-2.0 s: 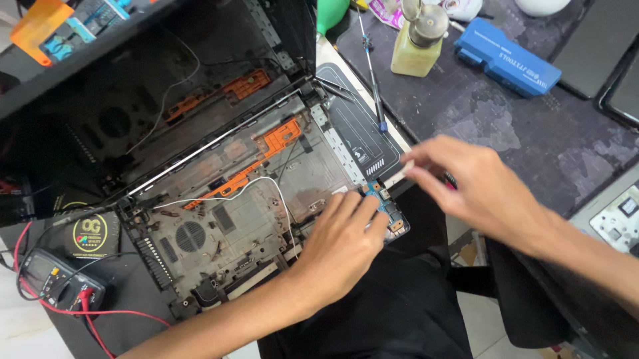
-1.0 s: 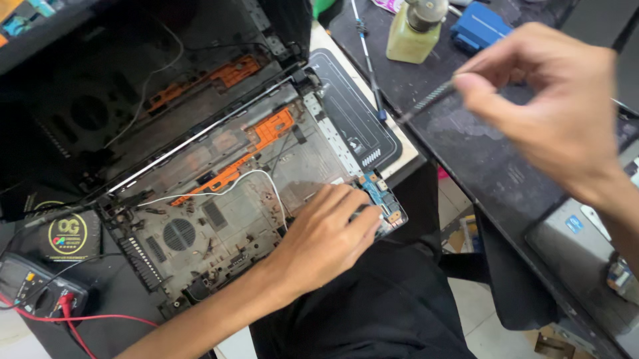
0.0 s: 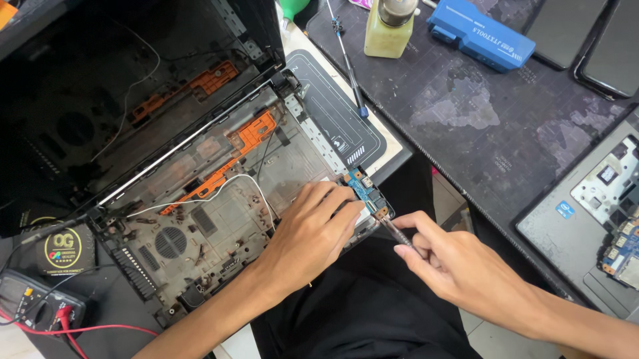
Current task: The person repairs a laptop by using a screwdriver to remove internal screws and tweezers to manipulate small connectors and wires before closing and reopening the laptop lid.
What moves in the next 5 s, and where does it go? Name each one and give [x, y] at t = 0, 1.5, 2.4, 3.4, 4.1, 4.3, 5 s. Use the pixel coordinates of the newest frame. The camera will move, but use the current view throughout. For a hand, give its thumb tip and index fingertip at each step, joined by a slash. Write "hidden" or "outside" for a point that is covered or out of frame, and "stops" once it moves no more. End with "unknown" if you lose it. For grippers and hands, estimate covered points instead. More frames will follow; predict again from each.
metal tweezers: [397, 234] [389, 235] [431, 209] hidden [418, 114] stops
disassembled black laptop: [220, 172] [220, 172] [220, 172] [220, 172] [211, 201] [190, 202] [183, 178]
left hand: [355, 223]/[360, 206] [360, 224]/[360, 209] [355, 225]/[369, 201] [278, 216]/[267, 193] [121, 166]/[109, 131] [109, 129]/[95, 104] [122, 140]/[116, 125]
right hand: [396, 255]/[395, 221] [389, 255]/[391, 228] [433, 229]/[437, 198] [384, 120]/[378, 96] [316, 291]/[278, 238] [318, 287]/[280, 239] [356, 213]/[348, 179]

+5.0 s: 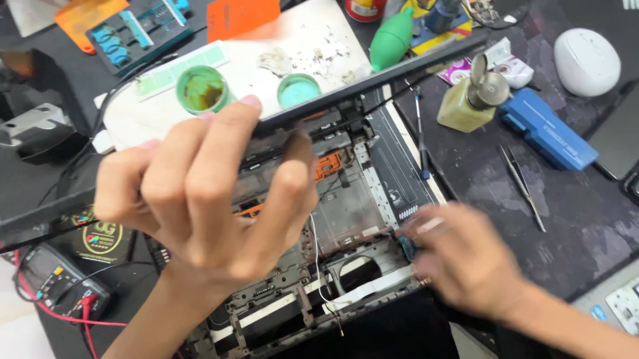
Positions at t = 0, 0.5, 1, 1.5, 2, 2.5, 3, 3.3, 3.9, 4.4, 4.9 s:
metal tweezers: [522, 186] [499, 169] [418, 159] [413, 134] [409, 136] [408, 136] [415, 135] [424, 128] stops
disassembled black laptop: [280, 194] [264, 209] [274, 200] stops
left hand: [268, 158]/[281, 150] [292, 158]/[303, 152] [333, 183]/[348, 157] [333, 172]/[347, 149] [337, 175]/[339, 156] [339, 171]/[347, 153] [341, 165]/[343, 152] [339, 152]/[340, 144] [337, 142]/[337, 139] [333, 170]/[347, 152] [328, 173]/[345, 150]
right hand: [412, 264]/[413, 228] [503, 191]/[501, 173] [411, 172]/[400, 156] [393, 148]/[396, 136] [388, 153]/[390, 142] [390, 153]/[392, 142] [393, 149]/[394, 138] [400, 142]/[404, 131] [401, 137]/[405, 124] [401, 134]/[402, 123] [398, 137]/[400, 126]

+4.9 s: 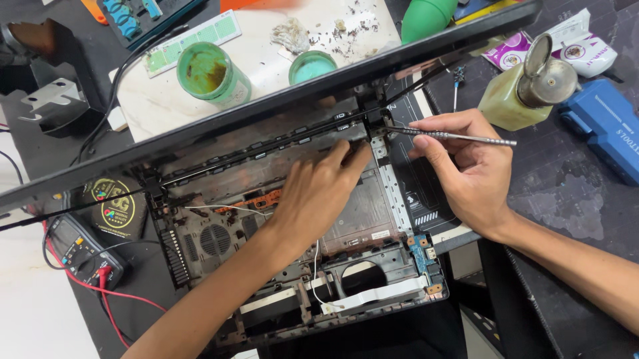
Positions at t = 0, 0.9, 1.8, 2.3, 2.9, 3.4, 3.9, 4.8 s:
metal tweezers: [449, 136] [457, 130] [437, 143] [439, 143] [434, 144] [437, 146] [433, 151] [428, 165]
left hand: [339, 172]/[361, 146] [339, 172]/[359, 160] [338, 184]/[363, 160] [346, 175]/[356, 159] [344, 173]/[362, 156] [330, 187]/[353, 161] [342, 178]/[351, 161] [360, 167]/[359, 163]
right hand: [423, 140]/[427, 126] [431, 136]/[449, 119] [414, 153]/[423, 139] [413, 153]/[424, 138] [410, 154]/[421, 141] [410, 156]/[419, 142] [409, 159]/[418, 145] [407, 167]/[417, 157]

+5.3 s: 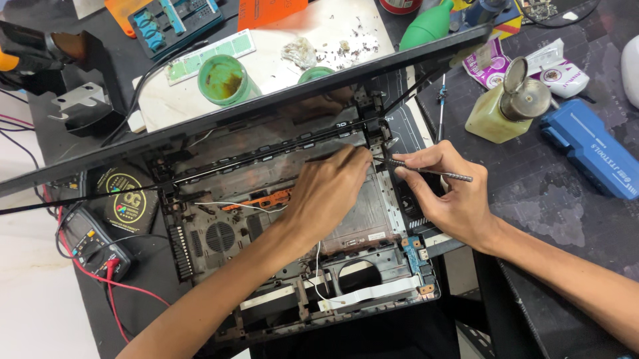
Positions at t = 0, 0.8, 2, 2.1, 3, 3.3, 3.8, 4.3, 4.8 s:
metal tweezers: [423, 169] [425, 167] [411, 187] [417, 177] [433, 161] [435, 165] [415, 185] [426, 158] [439, 178]
black cable with connector: [367, 156] [362, 161] [362, 163] [362, 162] [358, 174] [358, 174] [358, 185] [359, 184] [340, 198]
left hand: [359, 166]/[362, 161] [326, 186]/[350, 168] [351, 178]/[353, 167] [351, 176]/[353, 166] [338, 182]/[353, 165] [340, 186]/[351, 172] [356, 211]/[361, 198] [358, 213]/[362, 197] [368, 231]/[361, 203]
right hand: [403, 171]/[411, 162] [406, 170]/[413, 162] [400, 182]/[398, 177] [399, 173]/[406, 168] [412, 164]/[423, 150] [410, 173]/[422, 156] [395, 190]/[404, 176] [411, 169]/[420, 150] [430, 195]/[440, 171]

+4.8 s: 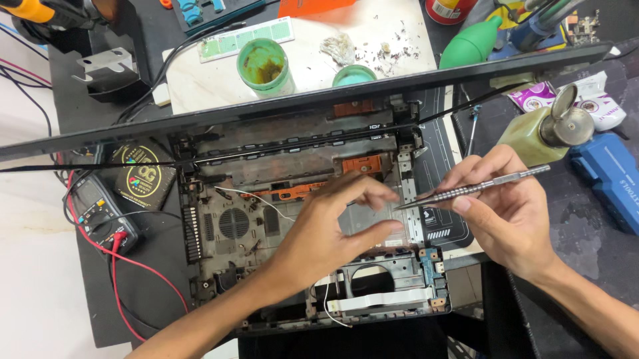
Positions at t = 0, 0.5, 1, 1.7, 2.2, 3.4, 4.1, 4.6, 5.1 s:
metal tweezers: [472, 187] [479, 160] [454, 171] [441, 196] [437, 206] [416, 225] [385, 220] stops
black cable with connector: [371, 194] [372, 189] [381, 183] [382, 189] [382, 185] [364, 182] [357, 181] stops
left hand: [396, 232]/[392, 203] [360, 196]/[360, 197] [356, 209]/[379, 191] [367, 218]/[382, 209] [360, 217]/[376, 202] [311, 207]/[330, 180] [306, 212]/[330, 185] [305, 211]/[320, 185] [298, 212]/[316, 189]
right hand: [460, 204]/[474, 181] [460, 171]/[467, 154] [440, 180]/[437, 165] [423, 206]/[426, 185] [422, 208]/[429, 195] [418, 233]/[411, 223] [380, 218]/[360, 183] stops

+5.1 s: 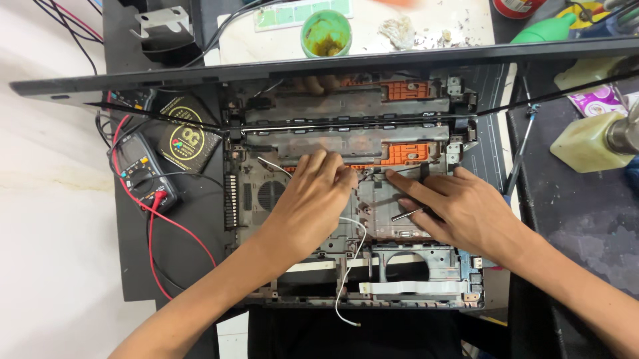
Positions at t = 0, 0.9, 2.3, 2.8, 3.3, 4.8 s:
metal tweezers: [412, 211] [413, 211] [417, 203] [455, 190] [424, 188] [420, 188]
black cable with connector: [389, 172] [389, 172] [373, 171] stops
left hand: [325, 195]/[345, 174] [328, 215]/[349, 204] [354, 229]/[347, 208] [342, 218]/[346, 209] [353, 220]/[355, 215] [344, 246]/[357, 226]
right hand: [407, 209]/[390, 172] [409, 212]/[391, 172] [411, 210]/[396, 165] [429, 191]/[424, 173] [414, 197]/[415, 182] [410, 197]/[403, 187]

